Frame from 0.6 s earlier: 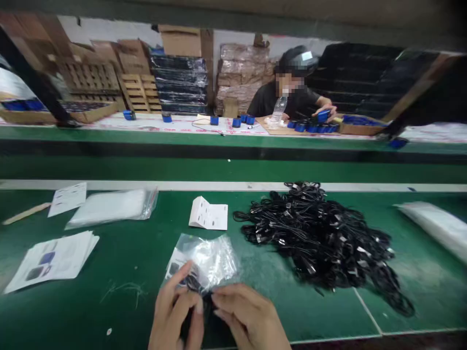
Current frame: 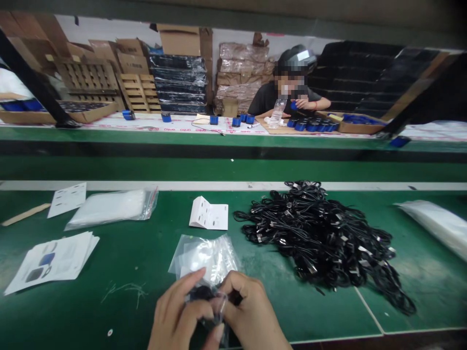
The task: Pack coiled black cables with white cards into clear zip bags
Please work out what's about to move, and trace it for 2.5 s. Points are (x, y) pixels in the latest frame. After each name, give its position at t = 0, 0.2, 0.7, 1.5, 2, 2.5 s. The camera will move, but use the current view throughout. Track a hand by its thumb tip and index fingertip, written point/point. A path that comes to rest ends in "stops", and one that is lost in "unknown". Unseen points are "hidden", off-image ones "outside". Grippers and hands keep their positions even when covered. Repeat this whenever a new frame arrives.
clear zip bag with white card: (208, 306) (207, 320) (201, 310) (207, 307) (210, 305) (213, 312)
coiled black cable: (204, 297) (198, 315) (200, 311) (206, 307) (211, 312) (213, 309)
left hand: (210, 315)/(210, 317) (213, 327)/(209, 294) (201, 290)/(205, 293) (189, 281)/(191, 282) (203, 281)/(207, 289) (199, 284)/(205, 301)
right hand: (215, 300)/(221, 310) (215, 307)/(210, 312) (222, 292)/(221, 301) (215, 286)/(213, 301) (218, 284)/(213, 280) (222, 281)/(215, 304)

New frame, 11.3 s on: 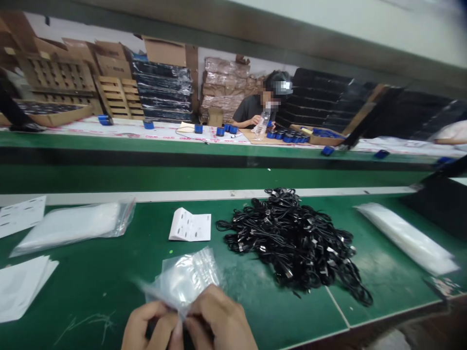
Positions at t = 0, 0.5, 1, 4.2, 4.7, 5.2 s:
clear zip bag with white card: (162, 297) (163, 298) (164, 300) (187, 339) (187, 346) (188, 340)
coiled black cable: hidden hidden (222, 290) (199, 321) (188, 349) (189, 339)
right hand: (196, 319)/(186, 319) (235, 272)/(223, 258) (238, 283)/(228, 260) (198, 336)/(194, 336) (202, 346)/(200, 320) (204, 310)/(210, 326)

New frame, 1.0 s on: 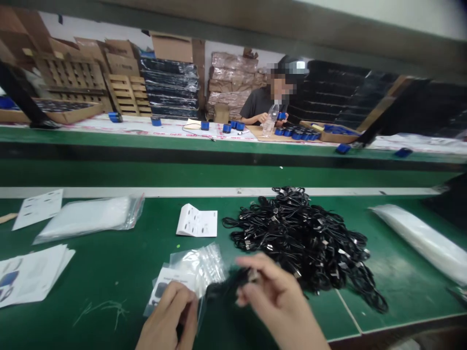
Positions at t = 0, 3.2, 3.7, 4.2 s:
clear zip bag with white card: (172, 292) (194, 330) (195, 337) (196, 332)
coiled black cable: (230, 286) (206, 315) (196, 341) (197, 331)
right hand: (245, 279)/(236, 256) (206, 329)/(201, 328) (209, 339)/(207, 314) (211, 305)/(217, 320)

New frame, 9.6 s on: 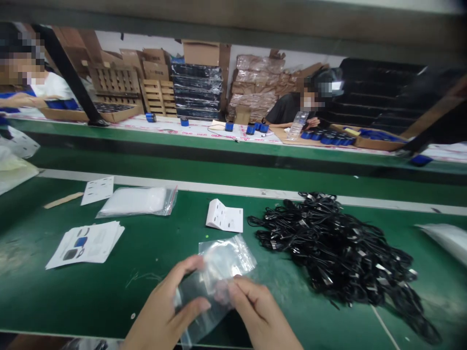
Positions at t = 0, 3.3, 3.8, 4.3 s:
clear zip bag: (201, 303) hidden (179, 262) (172, 261)
white printed card: hidden (231, 224) (193, 306) hidden
right hand: (230, 281)/(219, 307) (235, 220)/(236, 230) (206, 302)/(196, 290) unknown

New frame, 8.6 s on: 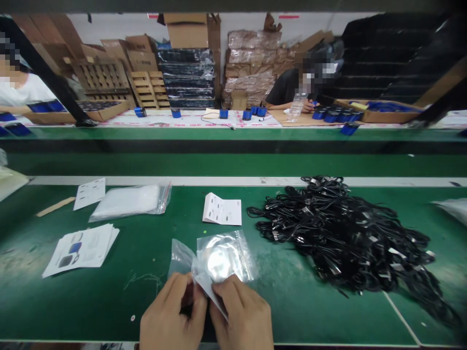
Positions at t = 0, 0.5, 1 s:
white printed card: (210, 292) (202, 291) (203, 284)
right hand: (215, 290)/(212, 298) (211, 295)/(203, 301) (213, 284)/(204, 272)

